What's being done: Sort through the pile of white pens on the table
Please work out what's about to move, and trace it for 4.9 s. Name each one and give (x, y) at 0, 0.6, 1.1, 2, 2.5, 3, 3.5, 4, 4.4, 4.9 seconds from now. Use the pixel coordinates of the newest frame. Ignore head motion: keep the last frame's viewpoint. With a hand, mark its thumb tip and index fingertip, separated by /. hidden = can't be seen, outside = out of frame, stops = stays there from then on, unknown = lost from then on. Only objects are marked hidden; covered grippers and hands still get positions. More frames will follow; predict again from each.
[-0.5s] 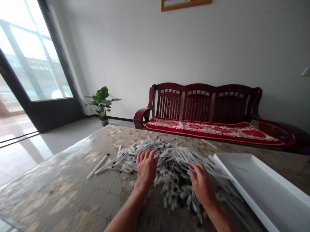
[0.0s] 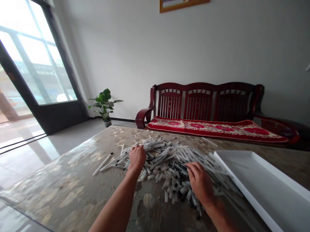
white pen: hidden (142, 150) (177, 162) (178, 163) (178, 163) (178, 164) (178, 164) (178, 164) (176, 163) (166, 159)
left hand: (142, 150)/(144, 149) (147, 153)/(146, 152) (176, 160)/(172, 160) (175, 160)/(173, 162) (176, 161)/(174, 162) (176, 160)/(174, 163) (177, 161)/(175, 164) (177, 160)/(174, 163) (174, 158)/(171, 162) (168, 155)/(166, 159)

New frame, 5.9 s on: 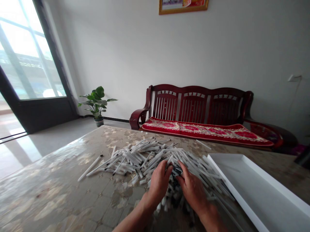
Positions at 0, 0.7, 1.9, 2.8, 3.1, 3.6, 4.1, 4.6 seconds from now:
white pen: hidden hidden (141, 152) (175, 175) (174, 173) (174, 171) stops
left hand: (171, 167)/(172, 168) (152, 149)/(153, 141) (143, 153)/(144, 153) (169, 176)/(168, 179) (167, 176)/(168, 179) (167, 174)/(166, 177) stops
right hand: (180, 174)/(177, 161) (183, 172)/(179, 164) (181, 173)/(176, 170) (184, 168)/(186, 180) (183, 169)/(182, 174) (183, 170)/(180, 167) (184, 168)/(180, 170) (184, 168)/(181, 174)

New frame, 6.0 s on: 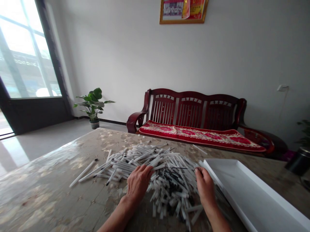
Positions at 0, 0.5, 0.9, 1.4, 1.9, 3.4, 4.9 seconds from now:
white pen: (154, 168) (159, 168) (161, 167) (157, 164) hidden hidden hidden
white pen: hidden hidden hidden hidden (134, 159) (168, 176) (170, 177)
thin pen refill: (183, 168) (180, 169) (175, 172) hidden hidden hidden hidden
left hand: (152, 170)/(153, 171) (158, 172)/(158, 175) (160, 171)/(160, 172) (155, 167)/(157, 166) (131, 162)/(136, 158) (165, 176)/(166, 177) (166, 177)/(165, 179)
right hand: (196, 169)/(194, 170) (188, 170)/(187, 171) (177, 176)/(178, 171) (179, 177)/(178, 169) (181, 177)/(177, 172) (177, 175)/(177, 186) (178, 174)/(176, 179)

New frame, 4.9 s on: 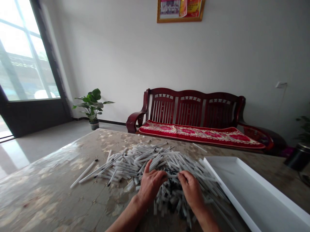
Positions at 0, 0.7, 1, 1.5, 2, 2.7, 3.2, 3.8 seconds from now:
white pen: (170, 176) (169, 174) (170, 174) (170, 175) (153, 167) hidden hidden hidden
white pen: hidden hidden hidden hidden hidden hidden (117, 163) (121, 154)
left hand: (166, 175)/(165, 178) (166, 175)/(166, 177) (164, 173)/(165, 177) (165, 175)/(165, 177) (152, 166)/(153, 167) (138, 158)/(139, 151) (120, 162)/(119, 160) (124, 154)/(120, 152)
right hand: (178, 173)/(176, 177) (178, 172)/(175, 171) (178, 173)/(175, 173) (178, 174)/(177, 175) (194, 167)/(192, 170) (188, 170)/(184, 167) (186, 172)/(182, 170) (185, 173)/(181, 170)

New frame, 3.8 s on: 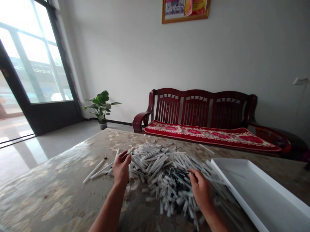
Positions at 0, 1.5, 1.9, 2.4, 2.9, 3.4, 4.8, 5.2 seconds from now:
white pen: (128, 153) (169, 170) stops
left hand: (131, 153)/(127, 151) (159, 162)/(157, 164) (159, 163)/(157, 165) stops
right hand: (191, 174)/(187, 171) (186, 174)/(182, 176) (185, 173)/(183, 175) (186, 173)/(184, 176) (187, 171)/(186, 182) (188, 172)/(185, 178) stops

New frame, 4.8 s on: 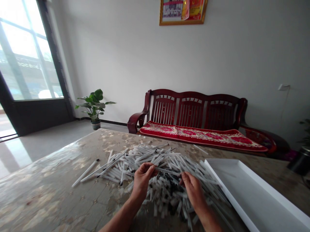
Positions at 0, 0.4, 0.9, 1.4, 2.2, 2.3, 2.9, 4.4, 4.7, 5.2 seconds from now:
white pen: (166, 171) (166, 171) (166, 171) (166, 174) (165, 172) (164, 172) (149, 165) (143, 163) hidden hidden
left hand: (155, 166)/(153, 167) (155, 166)/(153, 167) (154, 165)/(152, 167) (157, 167)/(155, 169) (159, 167)/(161, 166) (159, 166)/(160, 167) (151, 159)/(150, 163) (141, 158)/(141, 158) (145, 159)/(144, 157) (124, 164)/(126, 160)
right hand: (182, 172)/(178, 179) (181, 172)/(178, 179) (180, 176)/(179, 172) (177, 175)/(176, 180) (176, 174)/(174, 186) (175, 175)/(174, 187) (176, 178)/(174, 177) (185, 173)/(180, 171) (186, 172)/(183, 168) (177, 181)/(170, 177)

